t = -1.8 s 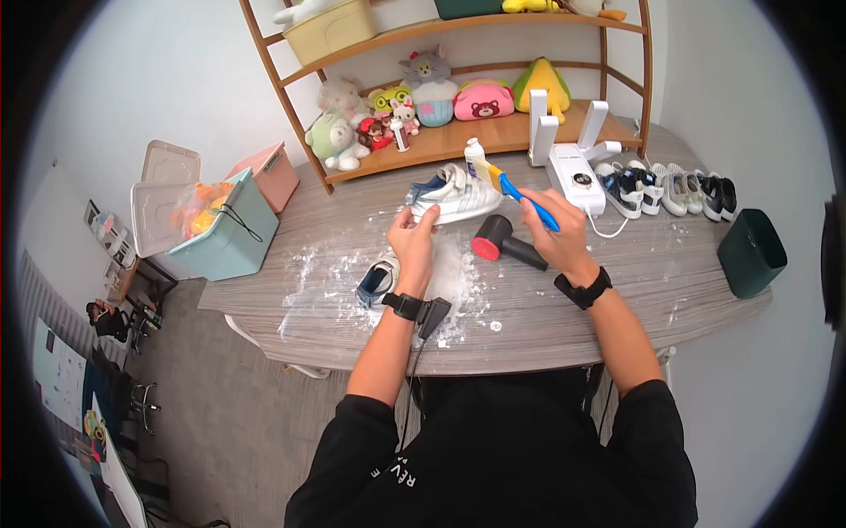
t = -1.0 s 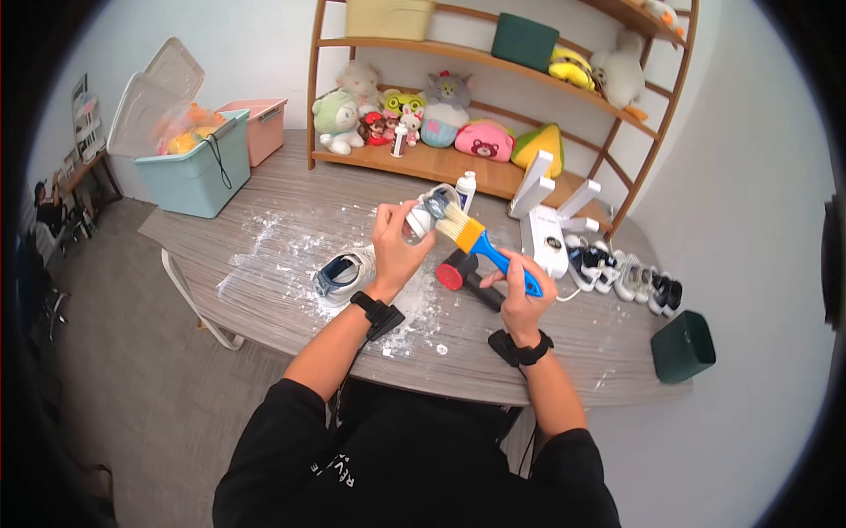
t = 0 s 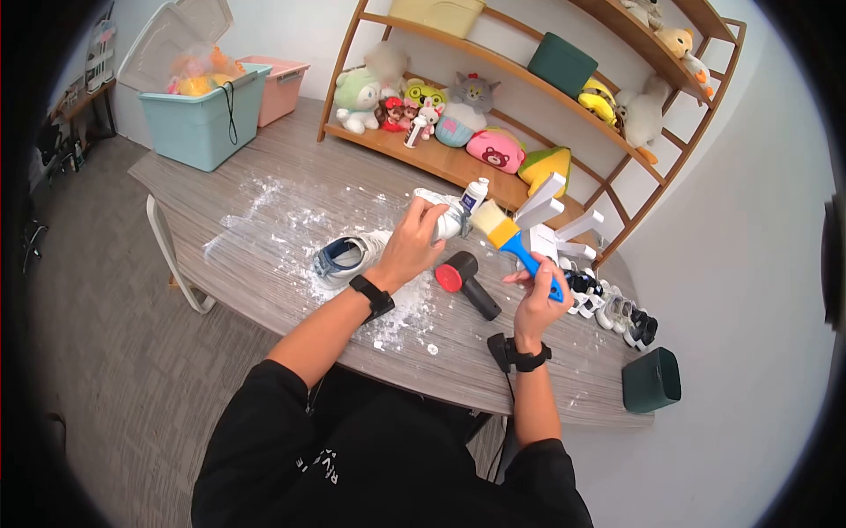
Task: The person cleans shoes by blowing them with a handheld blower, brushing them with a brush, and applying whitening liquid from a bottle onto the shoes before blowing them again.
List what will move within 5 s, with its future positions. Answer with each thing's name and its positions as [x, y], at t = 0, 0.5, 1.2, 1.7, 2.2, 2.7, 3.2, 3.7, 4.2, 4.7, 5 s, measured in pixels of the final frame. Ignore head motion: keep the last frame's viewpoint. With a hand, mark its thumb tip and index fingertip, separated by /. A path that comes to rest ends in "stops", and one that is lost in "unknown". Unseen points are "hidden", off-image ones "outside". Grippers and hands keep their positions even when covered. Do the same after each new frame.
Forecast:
white sneaker with blue heel: [443, 214] [439, 230] [435, 231] [427, 228] [427, 228] [427, 228] [427, 228] [427, 228] [427, 228] [418, 223] [413, 225]
blue and yellow brush: [516, 247] [498, 237] [470, 192] [460, 240] [455, 179] [441, 238] [462, 180] [464, 235] [493, 216] [479, 204] [481, 201]
left hand: [439, 241]/[444, 207] [416, 254]/[426, 244] [400, 267]/[424, 253] [409, 235]/[421, 229] [387, 202]/[399, 197] [389, 207]/[401, 201] [390, 206]/[402, 201] [393, 209]/[405, 204] [395, 211]/[406, 206] [426, 248]/[429, 233] [436, 268]/[431, 246]
right hand: [545, 262]/[530, 254] [517, 223]/[513, 227] [481, 190]/[477, 190] [470, 236]/[468, 232] [461, 170]/[462, 175] [445, 236]/[445, 233] [469, 175]/[467, 177] [474, 235]/[470, 233] [505, 200]/[502, 214] [490, 189]/[486, 200] [492, 188]/[489, 197]

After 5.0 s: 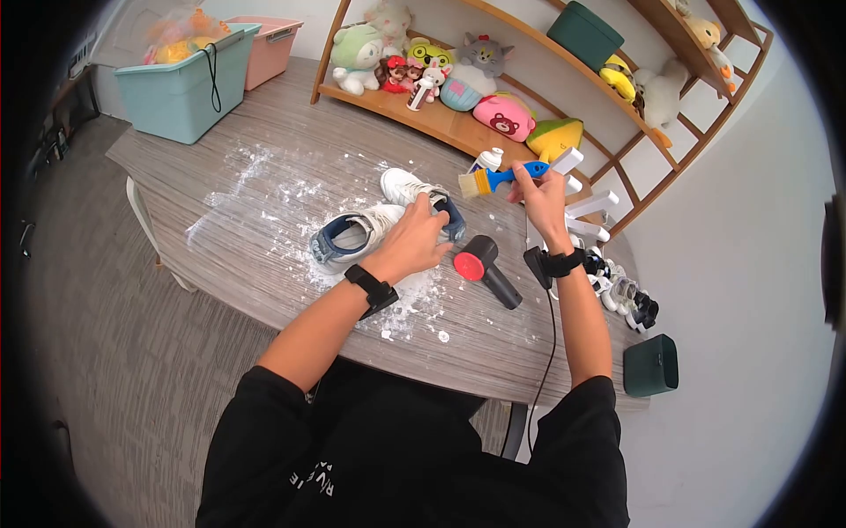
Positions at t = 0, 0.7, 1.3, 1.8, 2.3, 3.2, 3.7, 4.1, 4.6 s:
white sneaker with blue heel: [424, 201] [447, 222] [447, 219] [445, 218] [443, 217] [443, 218] [446, 218] [448, 220] [458, 225]
blue and yellow brush: [501, 177] [486, 193] [482, 176] [512, 188] [498, 196] [484, 245] [488, 280] [491, 290] [516, 289]
left hand: [448, 248]/[443, 223] [430, 237]/[422, 181] [428, 238]/[423, 183] [426, 239]/[421, 184] [440, 223]/[422, 181] [441, 227]/[420, 225] [448, 233]/[422, 237] [451, 235]/[426, 246] [441, 255]/[453, 244]
right hand: [515, 164]/[509, 173] [512, 175]/[501, 186] [489, 163]/[489, 178] [515, 174]/[520, 191] [507, 191]/[505, 195] [494, 247]/[488, 243] [495, 287]/[493, 276] [500, 296]/[498, 286] [528, 298]/[524, 290]

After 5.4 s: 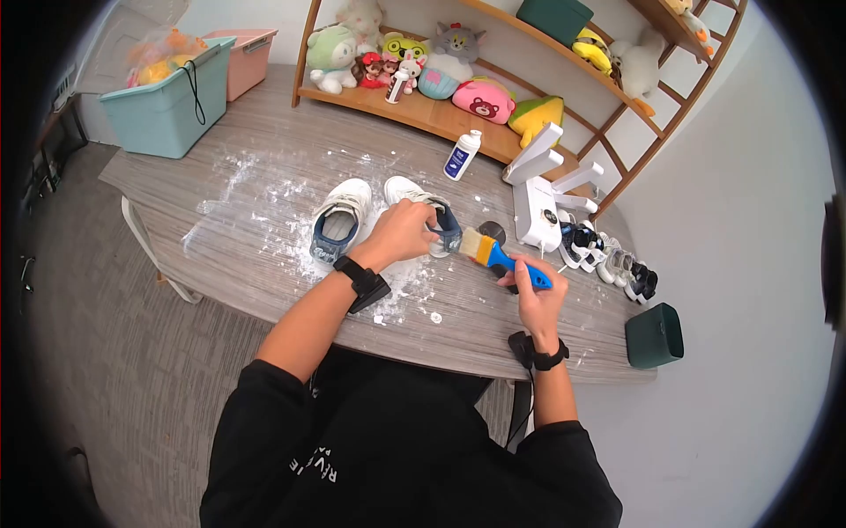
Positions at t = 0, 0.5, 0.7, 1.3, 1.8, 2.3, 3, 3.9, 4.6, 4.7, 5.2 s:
white sneaker with blue heel: [426, 209] [421, 212] [420, 213] [416, 209] [420, 212] [422, 204] [454, 231] [616, 335] [631, 320] stops
blue and yellow brush: [504, 259] [490, 261] [485, 255] [465, 259] [528, 235] [462, 228] [567, 220] [683, 297] [673, 358] [649, 351] [555, 240]
left hand: [431, 237]/[428, 227] [431, 234]/[432, 221] [427, 238]/[431, 227] [427, 236]/[433, 228] [434, 236]/[432, 221] [414, 204]/[406, 202] [429, 237]/[427, 220] [591, 327]/[593, 316] [586, 309]/[575, 299] [545, 288]/[540, 279] [350, 239]/[324, 197]
right hand: [516, 264]/[512, 257] [502, 268]/[499, 260] [499, 262]/[495, 255] [475, 264]/[471, 259] [538, 240]/[535, 235] [470, 243]/[460, 223] [586, 223]/[572, 217] [694, 309]/[691, 294] [677, 401]/[680, 374] [655, 388]/[656, 362] [568, 254]/[570, 238]

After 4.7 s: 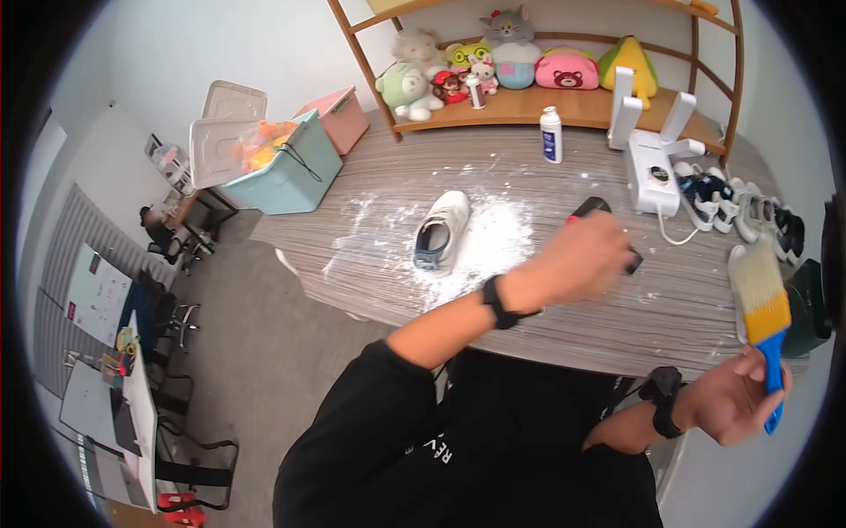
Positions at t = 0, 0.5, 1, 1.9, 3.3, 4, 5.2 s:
white sneaker with blue heel: [442, 230] [446, 223] [520, 196] [521, 189] [523, 196] [529, 200] [520, 210]
blue and yellow brush: [769, 341] [592, 203] [589, 180] [539, 214] [564, 194] [581, 190] [562, 193]
left hand: [626, 264]/[619, 253] [442, 247]/[415, 216] [504, 197]/[498, 185] [500, 189]/[484, 187] [506, 201]/[491, 181] [503, 213]/[498, 185] [493, 234]/[488, 206]
right hand: [769, 400]/[778, 357] [616, 216]/[611, 195] [601, 178]/[595, 175] [551, 219]/[543, 211] [573, 203]/[567, 191] [595, 184]/[587, 184] [566, 200]/[562, 192]

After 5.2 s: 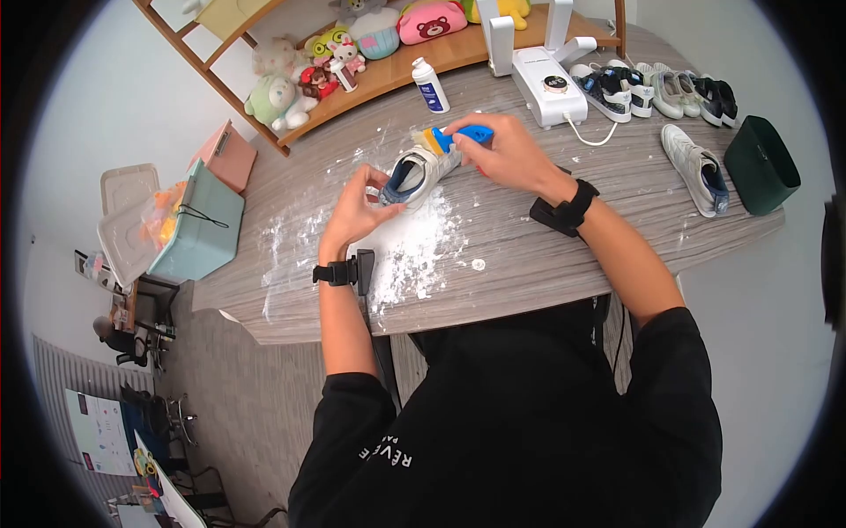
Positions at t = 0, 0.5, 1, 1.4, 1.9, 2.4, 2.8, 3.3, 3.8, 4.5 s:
blue and yellow brush: [451, 137] [483, 112] [475, 136] [485, 128] [466, 134] [489, 112] [480, 117] [340, 170] [417, 103] [341, 164]
left hand: [401, 208]/[385, 182] [400, 194]/[380, 164] [409, 195]/[385, 173] [408, 190]/[386, 172] [409, 190]/[388, 170] [400, 201]/[385, 177] [389, 203]/[373, 174] [394, 207]/[375, 172] stops
right hand: [458, 142]/[451, 137] [488, 109]/[484, 108] [481, 125]/[476, 127] [488, 117]/[483, 121] [470, 135]/[463, 134] [491, 104]/[489, 105] [485, 94]/[483, 105] [322, 151]/[341, 156] [397, 76]/[411, 88] [324, 146]/[342, 151]

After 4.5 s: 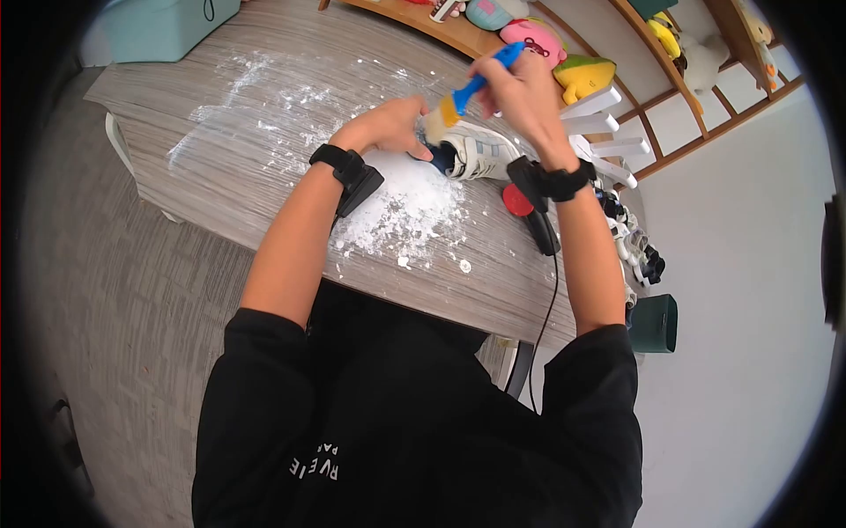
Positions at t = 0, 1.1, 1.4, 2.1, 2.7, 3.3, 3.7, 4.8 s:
white sneaker with blue heel: [473, 153] [473, 153] [469, 147] [444, 102] [469, 102] [469, 103] [461, 97] [480, 111]
blue and yellow brush: [468, 92] [476, 100] [528, 102] [570, 66] [574, 57] [561, 60] [568, 62] [605, 79]
left hand: [425, 161]/[423, 116] [424, 165]/[422, 123] [424, 162]/[419, 118] [465, 87]/[440, 43] [485, 111]/[457, 20] [486, 113]/[457, 20] [478, 109]/[451, 19] [468, 118]/[466, 88]
right hand: [482, 67]/[477, 83] [494, 79]/[481, 92] [539, 82]/[533, 96] [607, 55]/[583, 53] [615, 44]/[593, 43] [598, 48]/[575, 49] [611, 60]/[590, 57] [646, 81]/[626, 76]

